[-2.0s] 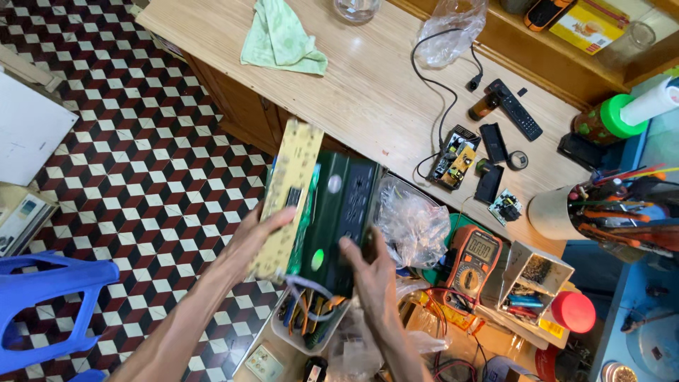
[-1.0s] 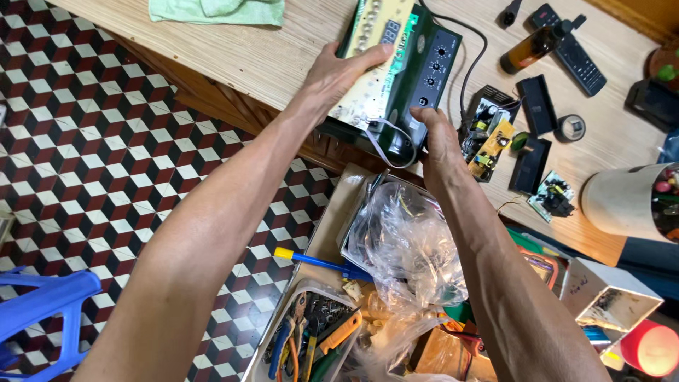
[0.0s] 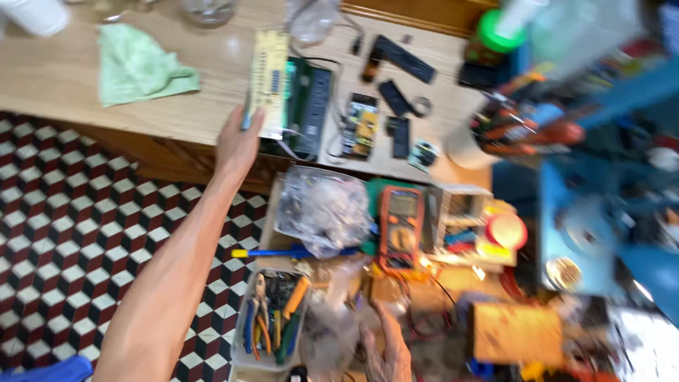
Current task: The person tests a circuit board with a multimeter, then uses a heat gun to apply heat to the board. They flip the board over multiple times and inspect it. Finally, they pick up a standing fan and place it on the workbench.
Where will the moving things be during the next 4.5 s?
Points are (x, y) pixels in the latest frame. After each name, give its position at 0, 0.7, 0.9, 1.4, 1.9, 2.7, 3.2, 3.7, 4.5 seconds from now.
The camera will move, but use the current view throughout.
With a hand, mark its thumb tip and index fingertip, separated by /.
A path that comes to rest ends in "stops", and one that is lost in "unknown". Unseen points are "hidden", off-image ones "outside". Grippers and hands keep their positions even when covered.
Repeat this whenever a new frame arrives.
dark green device with yellow circuit board: (289, 98) (208, 119) stops
left hand: (262, 110)/(245, 105) outside outside outside outside outside outside outside outside
right hand: (364, 324)/(375, 299) outside outside outside outside outside outside outside outside

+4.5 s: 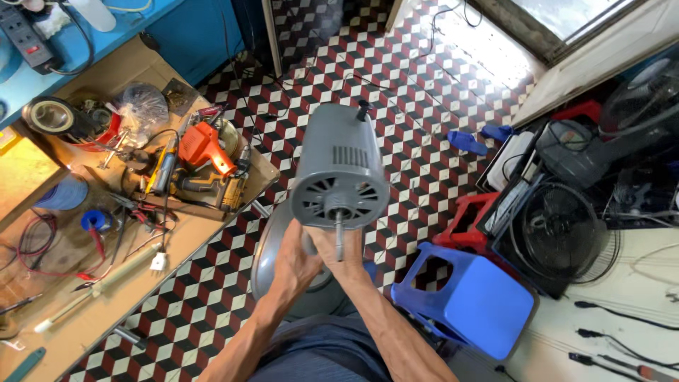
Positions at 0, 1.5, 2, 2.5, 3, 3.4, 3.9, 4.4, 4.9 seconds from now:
gray standing fan without blades: (324, 223) outside outside outside outside outside outside outside outside
rectangular wooden block: (21, 175) (21, 175) (21, 175) (46, 209) (109, 332) (69, 359) (49, 356) stops
beige soldering iron: (101, 286) (101, 286) (101, 286) (101, 286) (101, 286) (101, 286) (92, 301) (71, 292) (113, 246)
left hand: (332, 248)/(308, 214) outside outside outside outside outside outside outside outside
right hand: (307, 218)/(315, 206) (186, 281)/(216, 277) (128, 278)/(145, 263) (16, 216)/(30, 212) (114, 328)/(126, 325) (84, 361)/(97, 352) (80, 312)/(73, 296) (56, 288)/(59, 272) (112, 284)/(128, 275)

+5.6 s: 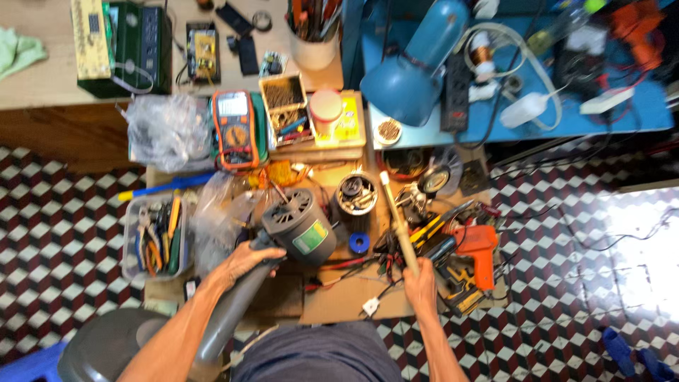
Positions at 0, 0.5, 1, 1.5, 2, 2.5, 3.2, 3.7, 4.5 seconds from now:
gray standing fan without blades: (244, 289) (264, 251) (269, 239) (267, 234) (273, 225) (246, 260) (223, 276) (225, 287) (225, 317)
beige soldering iron: (400, 228) (507, 236) (529, 65) (519, 52) (523, 39) (520, 50) (520, 50) (520, 50) hidden
left hand: (281, 254)/(278, 257) (281, 233)/(283, 242) (284, 245)/(253, 213) (291, 235)/(260, 201) (284, 234)/(252, 206) (276, 237)/(252, 218) (263, 252)/(233, 226) (262, 267)/(242, 236) (267, 299)/(253, 264)
right hand: (406, 268)/(417, 260) (467, 281)/(475, 279) (502, 104)/(508, 106) (484, 129)/(509, 117) (500, 77)/(514, 65) (501, 108)/(525, 85) (334, 249)/(334, 245) (326, 233)/(330, 228) (340, 271)/(337, 274)

